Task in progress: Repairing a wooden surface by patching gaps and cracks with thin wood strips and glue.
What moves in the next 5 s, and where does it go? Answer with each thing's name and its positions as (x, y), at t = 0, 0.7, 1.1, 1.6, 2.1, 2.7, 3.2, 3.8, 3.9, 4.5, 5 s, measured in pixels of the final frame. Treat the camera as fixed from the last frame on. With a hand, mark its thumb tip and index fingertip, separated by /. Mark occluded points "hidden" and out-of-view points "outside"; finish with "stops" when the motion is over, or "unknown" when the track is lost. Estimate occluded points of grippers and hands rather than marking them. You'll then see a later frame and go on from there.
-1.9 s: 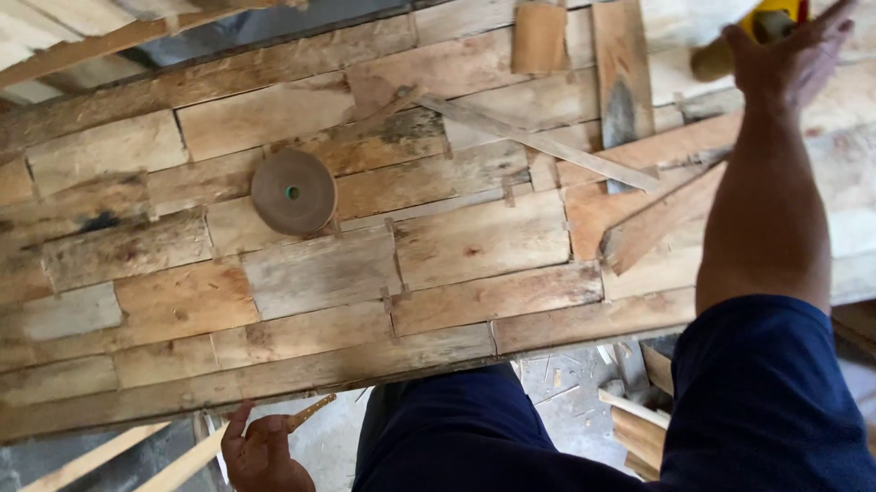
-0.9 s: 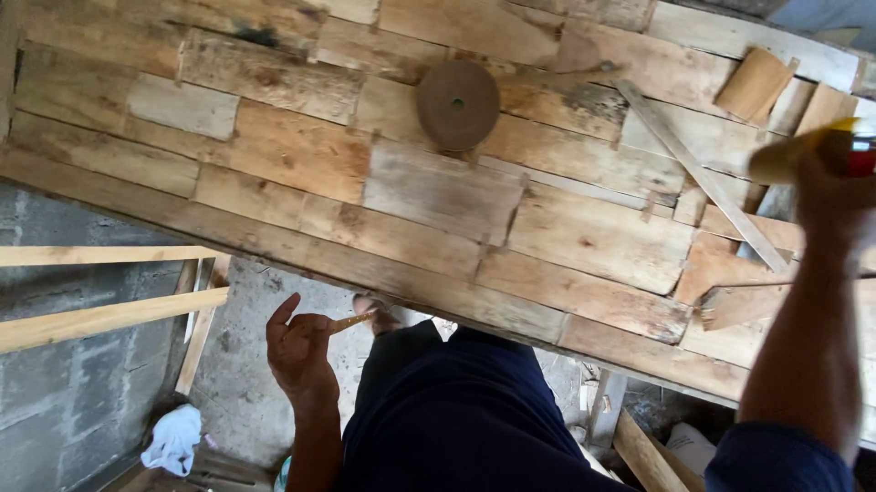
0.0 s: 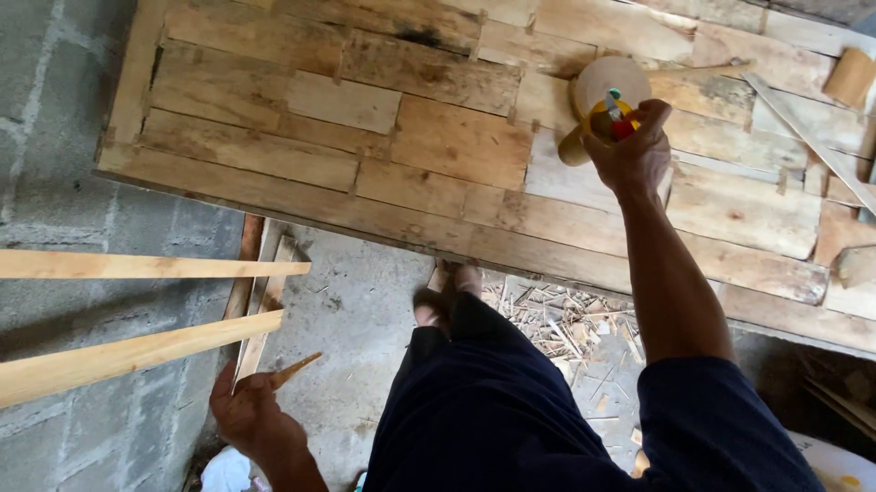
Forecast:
red utility knife: (620, 123) (615, 135) (548, 144) (234, 178) (178, 163) (116, 186) (48, 168) (122, 123) (171, 108) (264, 22) outside
thin brown tape strip: (297, 368) (306, 286) (242, 253) (130, 204) (158, 173) (137, 195) (51, 169) (105, 154) (87, 153) (166, 97) (235, 16)
left hand: (262, 375)/(231, 366) (275, 289)/(242, 276) (193, 252)/(206, 221) (45, 195)/(130, 132) (129, 171)/(147, 125) (131, 175)/(167, 171) (72, 180)/(76, 169) (102, 158)/(107, 162) (89, 150)/(91, 149) (152, 51)/(160, 57) outside
right hand: (582, 133)/(643, 105) (582, 150)/(656, 93) (531, 132)/(556, 112) (215, 180)/(211, 141) (167, 175)/(157, 134) (115, 194)/(92, 169) (57, 169)/(24, 127) (122, 116)/(94, 81) (172, 105)/(153, 72) (253, 30)/outside outside

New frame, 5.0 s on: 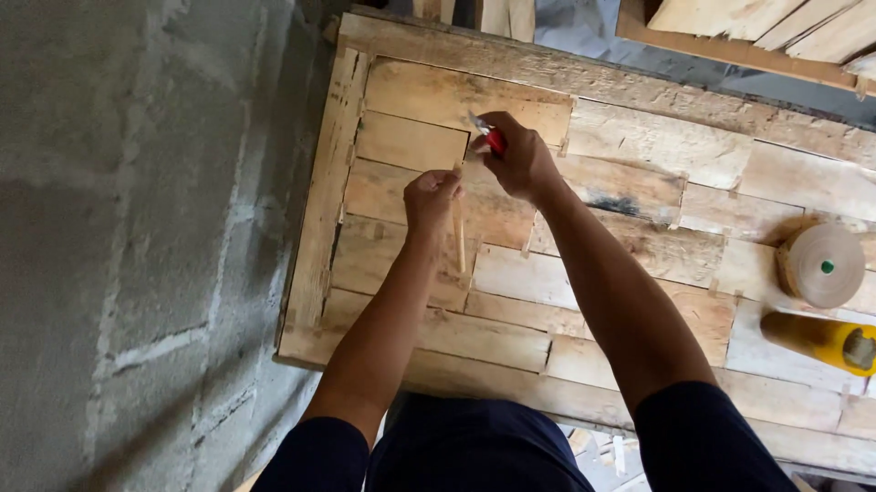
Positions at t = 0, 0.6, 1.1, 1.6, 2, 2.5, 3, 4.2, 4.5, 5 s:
red utility knife: (491, 137) (473, 114) (467, 112) (464, 115) (461, 117) (483, 96) (479, 97) (486, 95) (481, 99) (488, 95)
thin brown tape strip: (460, 230) (465, 204) (463, 200) (463, 198) (467, 197) stops
left hand: (459, 171)/(459, 179) (470, 144)/(472, 151) (471, 137)/(471, 149) (471, 131)/(468, 157) (469, 133)/(468, 156) (467, 135)/(469, 155) (472, 130)/(471, 150) (473, 133)/(471, 150) (473, 133)/(471, 149) (464, 133)/(464, 149)
right hand: (483, 153)/(484, 118) (469, 125)/(473, 103) (470, 116)/(472, 101) (464, 117)/(471, 100) (462, 112)/(470, 101) (480, 109)/(490, 92) (475, 123)/(487, 94) (479, 116)/(493, 86) (471, 127)/(490, 90) (481, 117)/(499, 81)

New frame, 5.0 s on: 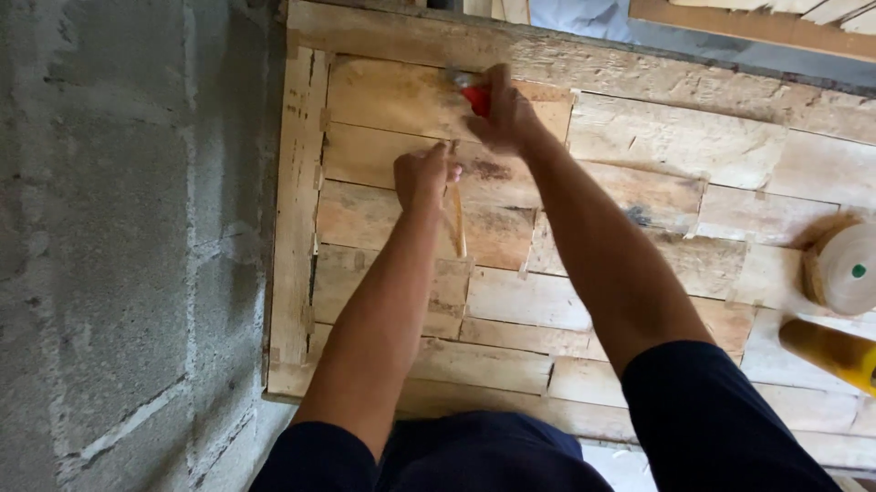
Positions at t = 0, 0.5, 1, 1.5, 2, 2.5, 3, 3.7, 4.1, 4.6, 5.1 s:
red utility knife: (474, 96) (481, 144) (479, 152) (481, 155) (482, 199) (488, 221) (488, 221) (480, 229) (490, 238) (535, 364) (518, 419)
thin brown tape strip: (457, 215) (459, 215) (461, 216) (462, 217) (447, 233) (354, 305) (322, 359) (279, 434) outside (439, 438) (512, 465)
left hand: (447, 147)/(449, 165) (447, 155)/(450, 159) (448, 155)/(453, 161) (448, 157)/(453, 162) (425, 164)/(429, 178) (319, 284)/(323, 285) (286, 342)/(290, 337) (190, 476)/(213, 449) outside (422, 448)/(418, 435) (506, 465)/(501, 455)
right hand: (465, 128)/(486, 82) (491, 155)/(489, 142) (489, 163)/(484, 142) (488, 164)/(482, 147) (502, 196)/(480, 188) (478, 143)/(490, 141) (451, 132)/(484, 124) (500, 247)/(486, 224) (511, 254)/(515, 245) (518, 417)/(517, 392) (519, 485)/(523, 449)

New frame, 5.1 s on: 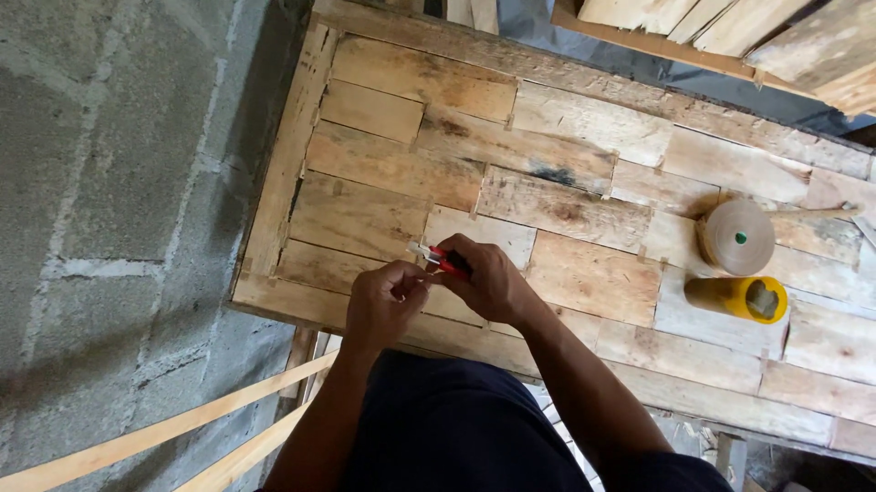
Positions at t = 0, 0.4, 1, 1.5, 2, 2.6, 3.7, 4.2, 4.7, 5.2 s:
red utility knife: (441, 258) (443, 253) (442, 222) (408, 276) (425, 199) (432, 25) (432, 33) (429, 41) (451, 20) (446, 32)
thin brown tape strip: (430, 276) (423, 270) (412, 239) (392, 256) (385, 226) (425, 68) (427, 94) (427, 101) stops
left hand: (426, 286)/(423, 279) (423, 273)/(420, 266) (415, 241)/(411, 233) (389, 221)/(395, 214) (385, 183)/(402, 190) (431, 73)/(431, 77) (434, 43)/(434, 59) (432, 44)/(429, 65) (428, 49)/(425, 66) (423, 47)/(424, 69)
right hand: (432, 278)/(438, 255) (431, 263)/(439, 248) (424, 240)/(430, 223) (408, 262)/(409, 261) (413, 194)/(421, 180) (426, 31)/(434, 16) (430, 28)/(436, 16) (430, 41)/(437, 27) (441, 39)/(453, 23) (441, 42)/(450, 27)

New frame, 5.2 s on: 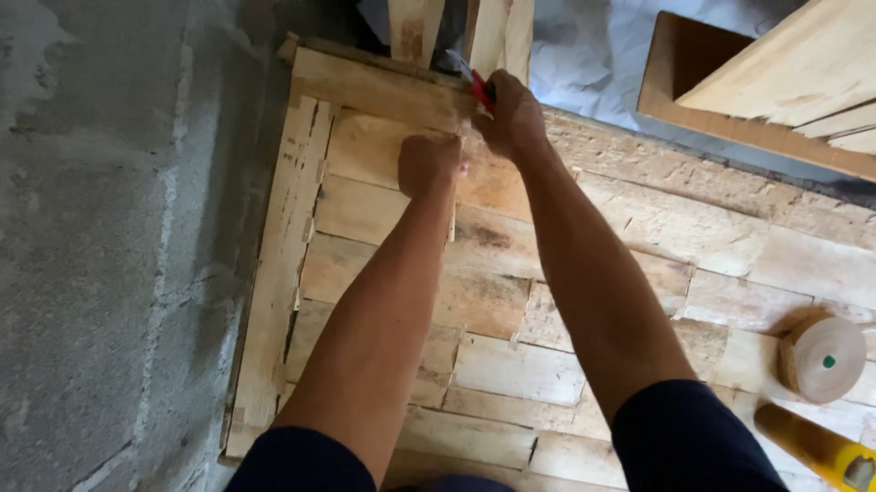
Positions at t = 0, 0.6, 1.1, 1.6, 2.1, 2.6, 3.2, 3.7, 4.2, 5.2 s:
red utility knife: (479, 87) (473, 101) (490, 91) (488, 140) (485, 141) (489, 140) (491, 101) (478, 107) (499, 103) outside
thin brown tape strip: (453, 205) (449, 198) (449, 197) (450, 195) (451, 197) (452, 195) (440, 204) (434, 203) (441, 290) outside
left hand: (452, 132)/(453, 159) (451, 127)/(458, 143) (453, 132)/(454, 140) (453, 141)/(455, 146) (458, 143)/(460, 146) (458, 139)/(462, 147) (416, 107)/(444, 139) (396, 119)/(433, 137) (364, 225)/(371, 227) outside
right hand: (475, 114)/(489, 96) (459, 120)/(478, 86) (494, 104)/(501, 84) (501, 147)/(496, 131) (495, 145)/(495, 133) (493, 144)/(496, 135) (475, 123)/(498, 103) (466, 128)/(486, 98) (479, 133)/(498, 113) outside

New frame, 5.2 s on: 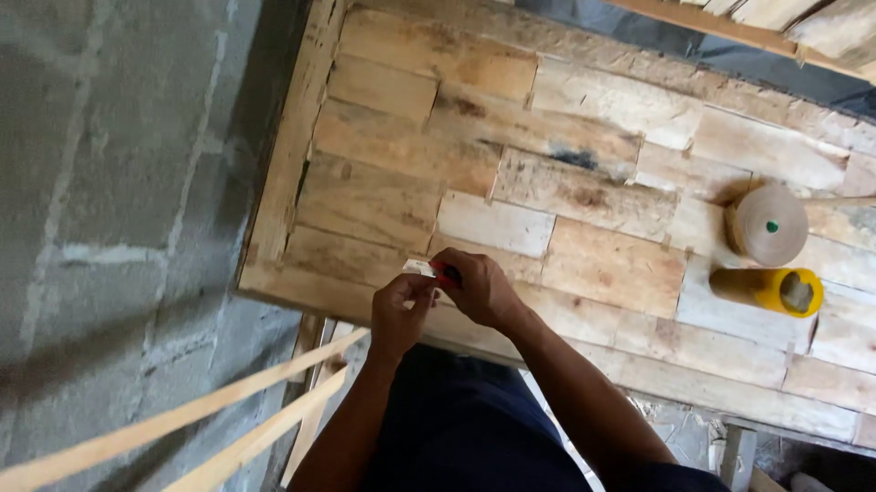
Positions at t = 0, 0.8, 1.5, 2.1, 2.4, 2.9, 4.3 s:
red utility knife: (439, 272) (387, 384) (371, 301) (366, 274) (362, 274) (380, 264) (372, 269)
thin brown tape strip: (428, 287) (378, 380) (368, 340) (373, 321) (369, 322) (363, 327) (366, 329)
left hand: (431, 286)/(432, 283) (396, 365)/(383, 340) (378, 314)/(375, 320) (385, 289)/(381, 306) (380, 291)/(374, 309) (371, 297)/(364, 316) (367, 300)/(363, 309)
right hand: (436, 276)/(438, 266) (393, 387)/(395, 375) (365, 307)/(374, 300) (369, 277)/(377, 271) (368, 281)/(376, 272) (375, 284)/(388, 264) (367, 296)/(382, 268)

